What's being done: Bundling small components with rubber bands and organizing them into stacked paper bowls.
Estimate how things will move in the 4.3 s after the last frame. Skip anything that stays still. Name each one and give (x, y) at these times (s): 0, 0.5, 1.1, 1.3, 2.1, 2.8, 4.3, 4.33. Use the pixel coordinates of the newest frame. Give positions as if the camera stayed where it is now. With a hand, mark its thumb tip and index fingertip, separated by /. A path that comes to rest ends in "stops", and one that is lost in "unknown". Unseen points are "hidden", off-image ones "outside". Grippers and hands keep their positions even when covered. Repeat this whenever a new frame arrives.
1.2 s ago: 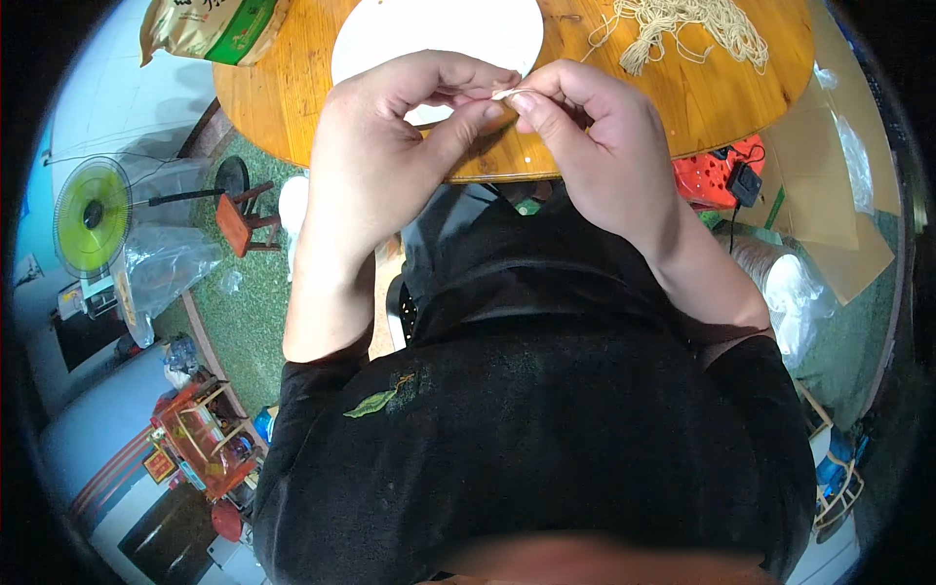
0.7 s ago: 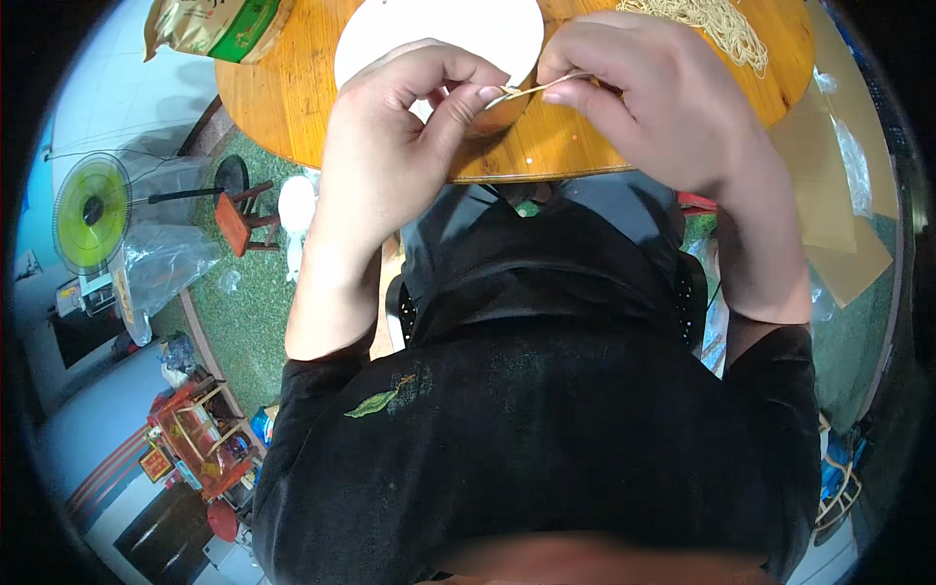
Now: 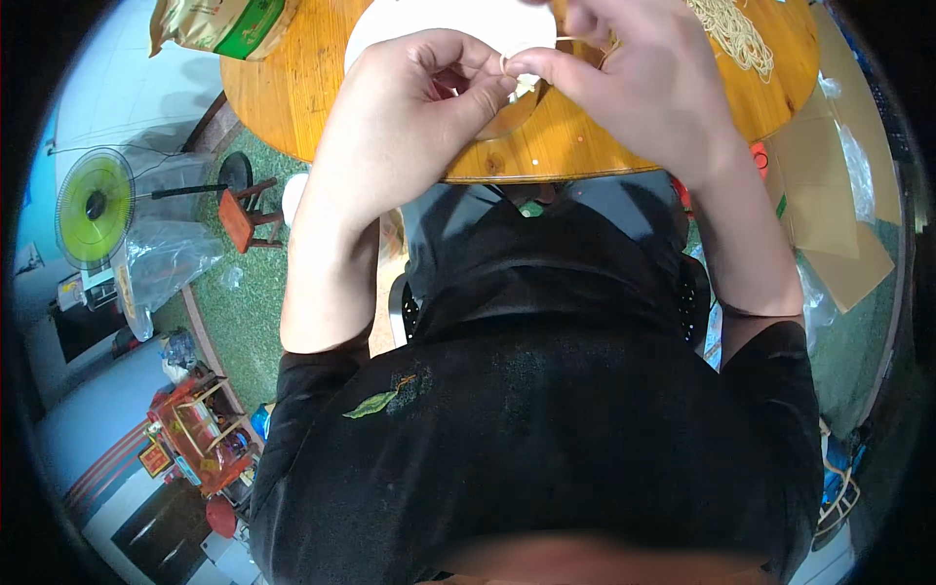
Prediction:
tan rubber band: (556, 39) (515, 65) (517, 68) (517, 57) (523, 61) (520, 64) (524, 117) (523, 117)
left hand: (510, 85)/(503, 82) (501, 80)/(502, 77) (505, 83)/(505, 74) (496, 79)/(495, 74) (484, 74)/(484, 62) (489, 72)/(491, 64) (502, 102)/(501, 89) (498, 100)/(499, 86)
right hand: (524, 60)/(521, 30) (526, 98)/(523, 75) (524, 81)/(528, 82) (527, 81)/(529, 76) (540, 83)/(537, 73) (517, 94)/(513, 81) (532, 96)/(530, 99) (530, 96)/(528, 99)

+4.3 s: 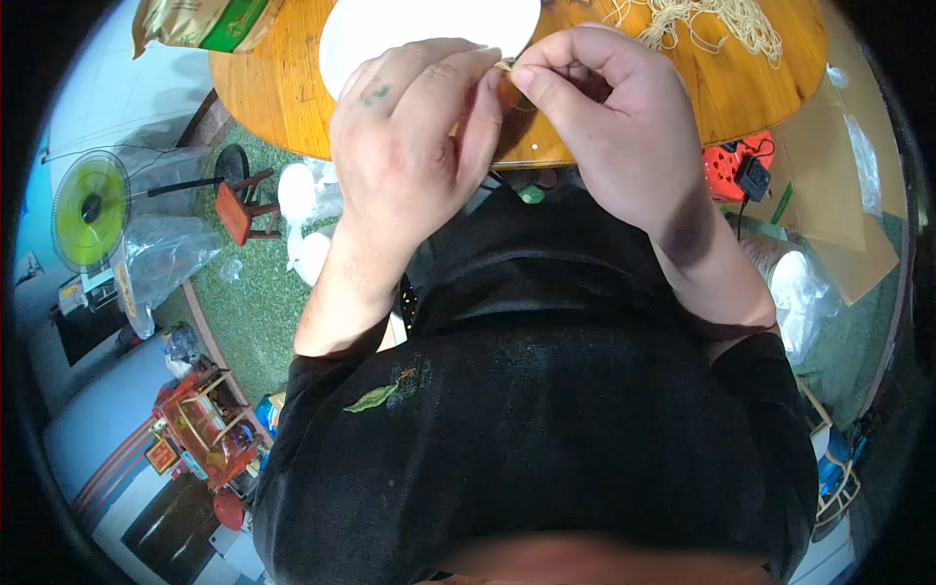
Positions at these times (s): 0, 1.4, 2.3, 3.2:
small pale components: (505, 69) (481, 106) (515, 49) (479, 40)
tan rubber band: (519, 99) (507, 68) (515, 68) (510, 35)
left hand: (491, 81)/(491, 66) (469, 130)/(469, 112) (508, 42)/(510, 52) (479, 40)/(485, 27)
right hand: (526, 76)/(524, 80) (547, 32)/(553, 31) (521, 90)/(514, 85) (511, 75)/(511, 59)

